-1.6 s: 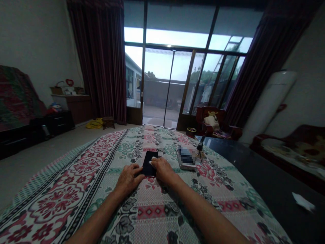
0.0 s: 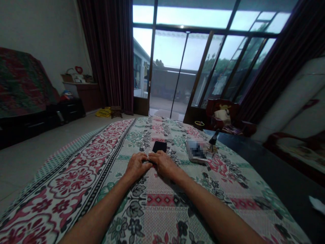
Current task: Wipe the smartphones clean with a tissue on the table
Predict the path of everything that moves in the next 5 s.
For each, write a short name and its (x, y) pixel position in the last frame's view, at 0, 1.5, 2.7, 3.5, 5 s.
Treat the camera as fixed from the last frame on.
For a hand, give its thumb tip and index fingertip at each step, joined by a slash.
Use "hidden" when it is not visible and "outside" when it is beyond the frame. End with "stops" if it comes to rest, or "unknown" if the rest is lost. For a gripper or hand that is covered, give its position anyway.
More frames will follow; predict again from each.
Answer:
white tissue: hidden (163, 152) (166, 145) (163, 145) (151, 160)
right hand: (152, 164)/(149, 163) (165, 161)/(158, 157) (169, 146)/(167, 150) (165, 147)/(163, 149) (154, 166)/(151, 165)

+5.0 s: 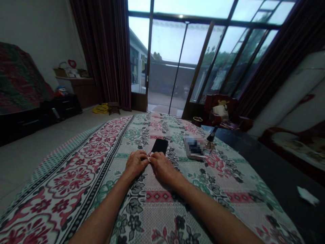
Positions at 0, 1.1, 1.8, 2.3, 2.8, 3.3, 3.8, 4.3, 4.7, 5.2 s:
white tissue: (150, 158) (154, 155) (153, 158) (155, 156) (154, 155) (156, 152) (161, 139) (158, 145) (158, 141) (157, 141)
left hand: (148, 160)/(149, 160) (149, 160)/(151, 154) (148, 159)/(152, 157) (151, 159)/(151, 156) (150, 159)/(152, 155) (158, 163)/(153, 154) (157, 160)/(153, 154) (156, 159)/(155, 156) (156, 160)/(155, 157) (156, 160)/(155, 158)
right hand: (153, 163)/(149, 162) (158, 161)/(153, 159) (159, 162)/(155, 165) (160, 159)/(157, 162) (158, 160)/(154, 161) (159, 158)/(156, 158) (165, 141)/(162, 142) (161, 154)/(156, 153) (162, 147)/(157, 147) (158, 156)/(154, 154)

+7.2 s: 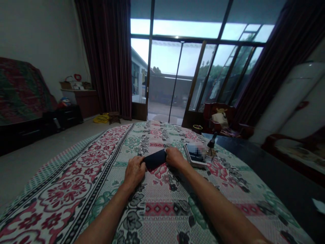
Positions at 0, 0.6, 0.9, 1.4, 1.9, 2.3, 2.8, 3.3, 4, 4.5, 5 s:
white tissue: hidden (145, 163) (161, 152) (154, 156) (147, 163) (165, 155) (162, 156) (149, 161) hidden hidden (154, 157)
left hand: (144, 163)/(147, 159) (149, 171)/(144, 161) (151, 171)/(145, 162) (150, 171)/(145, 162) (148, 170)/(145, 163) (151, 171)/(145, 162) stops
right hand: (170, 155)/(167, 155) (151, 167)/(147, 167) (163, 156)/(158, 155) (159, 161)/(154, 162) (150, 171)/(146, 175) (167, 161)/(163, 162) (164, 162)/(160, 164) (153, 168)/(151, 169) (160, 161)/(156, 161) (162, 157)/(157, 156) (156, 164)/(153, 164)

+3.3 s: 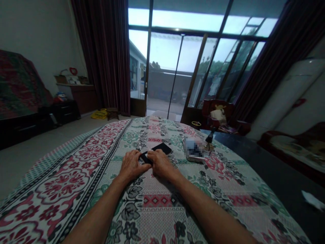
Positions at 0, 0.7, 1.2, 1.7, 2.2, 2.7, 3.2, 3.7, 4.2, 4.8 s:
black smartphone with red back: (156, 152) (153, 155) (153, 155) (154, 153) (153, 154) (153, 154) (152, 155) (151, 155) (148, 158) (150, 157)
white tissue: (147, 155) hidden hidden (152, 151) (164, 147) (168, 149) (163, 153) (149, 152) (160, 152) (163, 154)
left hand: (148, 165)/(143, 157) (149, 165)/(143, 157) (149, 165)/(143, 157) (149, 165)/(144, 157) (149, 165)/(144, 157) (142, 162)/(141, 150) (145, 162)/(144, 151) (145, 164)/(143, 150) (138, 167)/(140, 152) (156, 164)/(150, 156)
right hand: (151, 162)/(148, 163) (158, 155)/(154, 156) (160, 151)/(155, 151) (154, 159)/(151, 158) (166, 150)/(161, 148) (171, 150)/(166, 150) (165, 159)/(161, 161) (152, 159)/(149, 158) (164, 158)/(159, 158) (166, 155)/(161, 153)

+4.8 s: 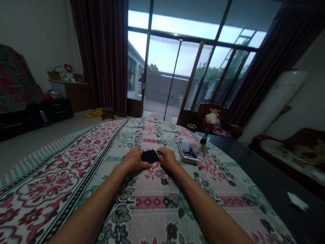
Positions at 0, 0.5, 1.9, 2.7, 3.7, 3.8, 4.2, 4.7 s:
black smartphone with red back: (145, 157) (144, 158) (144, 157) (145, 156) (150, 157) (146, 153) (146, 153) (141, 145)
white tissue: (158, 155) (160, 159) (158, 155) (154, 131) (156, 133) (150, 136) (153, 146) (145, 156)
left hand: (150, 165)/(144, 157) (149, 165)/(145, 157) (148, 165)/(143, 156) (149, 152)/(152, 150) (152, 148)/(153, 151) (147, 144)/(147, 150) (151, 146)/(151, 143) (145, 139)/(144, 143)
right hand: (161, 155)/(156, 154) (163, 160)/(156, 159) (162, 156)/(155, 154) (159, 136)/(155, 134) (158, 139)/(154, 136) (152, 144)/(147, 142) (155, 141)/(152, 140) (146, 151)/(143, 151)

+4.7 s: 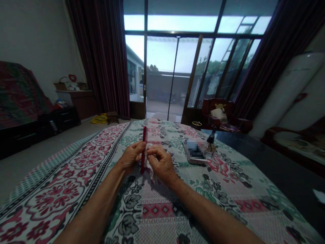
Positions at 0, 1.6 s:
black smartphone with red back: (144, 150) (197, 149)
white tissue: (149, 160) (137, 179)
left hand: (147, 143)/(147, 147) (181, 162)/(178, 155)
right hand: (149, 155)/(146, 156) (202, 153)/(204, 155)

